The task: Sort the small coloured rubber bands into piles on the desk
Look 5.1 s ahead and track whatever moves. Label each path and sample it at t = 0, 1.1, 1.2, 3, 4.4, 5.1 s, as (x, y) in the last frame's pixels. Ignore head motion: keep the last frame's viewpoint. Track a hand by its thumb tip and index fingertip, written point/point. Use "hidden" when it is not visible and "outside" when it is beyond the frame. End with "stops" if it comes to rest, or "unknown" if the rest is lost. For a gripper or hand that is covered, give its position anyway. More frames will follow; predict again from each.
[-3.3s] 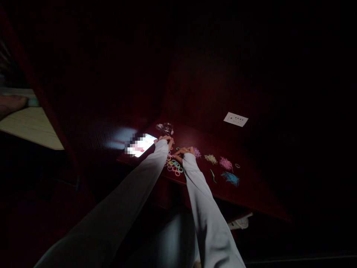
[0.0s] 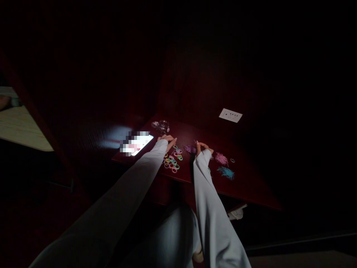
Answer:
small purple rubber band: hidden hidden hidden hidden (191, 139) (198, 143)
left hand: (175, 138)/(174, 147) (165, 128)/(172, 140) (165, 128)/(173, 140) unknown
right hand: (197, 140)/(196, 143) (182, 147)/(180, 145) (182, 148)/(180, 146) (164, 153)/(164, 156) (189, 138)/(186, 140) (204, 141)/(198, 143)

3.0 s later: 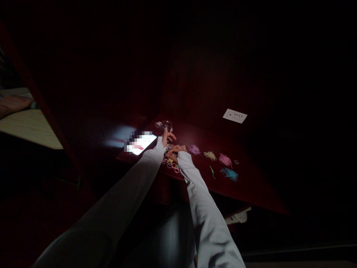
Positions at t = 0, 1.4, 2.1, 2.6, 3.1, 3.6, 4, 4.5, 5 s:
small purple rubber band: hidden (193, 139) (200, 144) hidden hidden hidden hidden hidden hidden
small purple rubber band: hidden hidden hidden hidden hidden hidden hidden (174, 152) (190, 142)
right hand: (166, 153)/(167, 156) (192, 138)/(188, 141) (207, 142)/(201, 144) (184, 146)/(181, 149) (177, 149)/(175, 149) (174, 150)/(174, 153) (174, 151)/(173, 152) (173, 150)/(174, 152) (191, 141)/(189, 145)

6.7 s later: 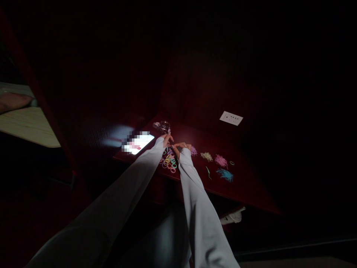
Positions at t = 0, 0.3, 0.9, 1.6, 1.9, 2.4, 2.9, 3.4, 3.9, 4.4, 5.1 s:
small purple rubber band: hidden hidden hidden hidden hidden (172, 151) (187, 143) (193, 142) hidden hidden hidden
right hand: (172, 145)/(172, 147) (174, 145)/(172, 147) (170, 153)/(169, 154) (173, 148)/(172, 150) (168, 153)/(169, 155) (171, 149)/(171, 150) (186, 141)/(186, 145) (194, 142)/(193, 144) (171, 150)/(172, 151) stops

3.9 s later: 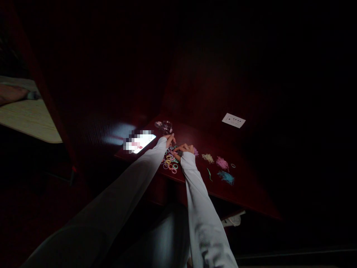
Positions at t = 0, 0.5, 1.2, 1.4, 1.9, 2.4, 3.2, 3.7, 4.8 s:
left hand: (174, 132)/(174, 142) (174, 133)/(174, 143) (173, 133)/(174, 142) (173, 133)/(174, 143) (173, 133)/(174, 142) (174, 134)/(175, 142) (175, 138)/(177, 146) (176, 137)/(177, 146) (179, 145)/(176, 152)
right hand: (173, 151)/(173, 151) (173, 152)/(173, 152) (174, 151)/(173, 151) (174, 152)/(174, 152) (175, 149)/(175, 151) (176, 148)/(176, 149) (178, 147)/(178, 148) (176, 153)/(175, 154) (180, 147)/(179, 148)

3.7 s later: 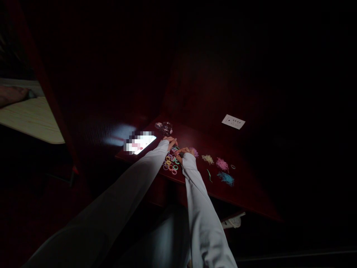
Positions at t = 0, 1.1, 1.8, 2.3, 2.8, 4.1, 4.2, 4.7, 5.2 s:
small blue rubber band: hidden (180, 148) (193, 147) (230, 163) hidden hidden hidden hidden hidden
small purple rubber band: hidden hidden hidden hidden hidden (173, 160) (176, 159) (189, 150) (195, 149)
left hand: (176, 138)/(177, 147) (179, 146)/(176, 153) (176, 139)/(177, 148) (175, 139)/(177, 145) (171, 134)/(176, 140) (170, 129)/(175, 141) stops
right hand: (176, 154)/(175, 155) (180, 148)/(179, 150) (194, 146)/(192, 149) (228, 159)/(229, 161) (175, 154)/(171, 152) (173, 159)/(173, 162) (174, 157)/(175, 159) (190, 148)/(191, 151) (197, 146)/(194, 151)

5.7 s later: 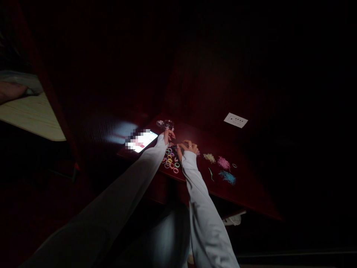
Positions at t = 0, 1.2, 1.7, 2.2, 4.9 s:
right hand: (177, 146)/(175, 146) (174, 145)/(173, 146) (174, 142)/(174, 145) (176, 141)/(173, 145) (169, 152)/(171, 153)

